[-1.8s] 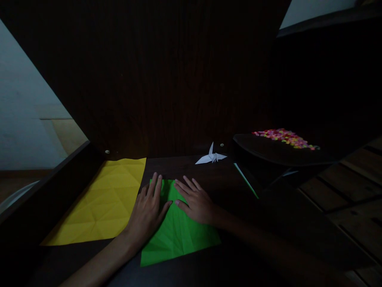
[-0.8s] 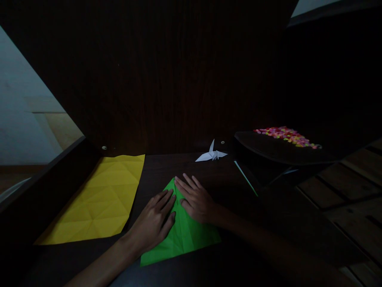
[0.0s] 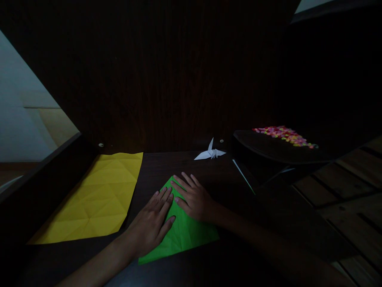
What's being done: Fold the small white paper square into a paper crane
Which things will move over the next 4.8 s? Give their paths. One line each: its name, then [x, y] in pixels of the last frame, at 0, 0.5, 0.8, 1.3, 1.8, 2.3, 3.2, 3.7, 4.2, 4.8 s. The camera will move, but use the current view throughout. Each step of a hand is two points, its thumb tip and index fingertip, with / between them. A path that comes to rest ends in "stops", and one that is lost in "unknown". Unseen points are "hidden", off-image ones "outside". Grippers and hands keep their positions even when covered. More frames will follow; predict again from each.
left hand: [174, 219]/[178, 196] [174, 219]/[177, 197] [174, 219]/[177, 195] [174, 219]/[177, 194] [168, 232]/[168, 201] [167, 213]/[164, 211] [174, 205]/[180, 197] [174, 205]/[179, 195] [175, 205]/[180, 195] [176, 201]/[178, 196]
right hand: [176, 200]/[170, 184] [175, 200]/[170, 183] [174, 200]/[168, 183] [172, 201]/[167, 183] [171, 202]/[167, 183] [172, 202]/[169, 180] [180, 199]/[176, 176] [183, 201]/[182, 182] [186, 194]/[185, 185] [188, 192]/[189, 188]

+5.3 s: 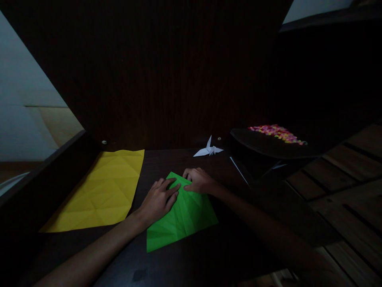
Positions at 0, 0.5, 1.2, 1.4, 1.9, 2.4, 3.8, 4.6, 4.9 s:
right hand: [186, 188]/[184, 180] [186, 189]/[182, 184] [184, 185]/[179, 191] [186, 190]/[178, 190] [186, 198]/[178, 192] stops

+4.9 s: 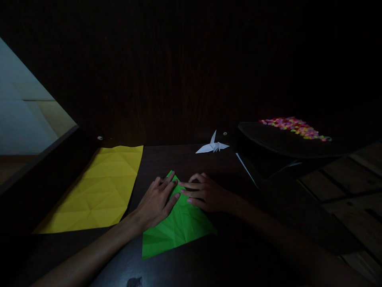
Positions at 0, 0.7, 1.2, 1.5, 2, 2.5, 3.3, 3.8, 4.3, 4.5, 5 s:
green paper sheet: [176, 218] [176, 220] [175, 220] [176, 221] [176, 222] [190, 212] [189, 192] [180, 189] [179, 186] stops
left hand: [178, 195]/[179, 185] [182, 202]/[179, 184] [184, 207]/[178, 185] [184, 207]/[178, 185] [181, 197]/[178, 182] [172, 202]/[177, 187] [169, 211]/[174, 202] [167, 209]/[175, 203] [170, 209]/[178, 199] [170, 212]/[179, 200] [172, 217]/[180, 197]
right hand: [188, 202]/[179, 194] [203, 220]/[194, 212] [220, 245]/[210, 237] [225, 250]/[216, 246] [189, 219]/[183, 211] [189, 200]/[185, 197] [180, 192]/[170, 188] [172, 192]/[167, 194] [192, 218]/[183, 206] [190, 219]/[181, 206] [188, 216]/[185, 207]

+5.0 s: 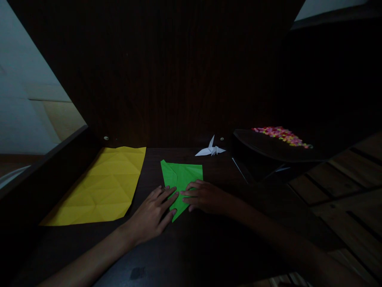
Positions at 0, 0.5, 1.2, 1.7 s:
left hand: [174, 212]/[181, 195] [175, 217]/[181, 195] [173, 214]/[175, 201] [175, 215]/[175, 205]
right hand: [189, 212]/[185, 204] [189, 205]/[185, 204] [180, 200]/[181, 201] [175, 199]/[174, 197]

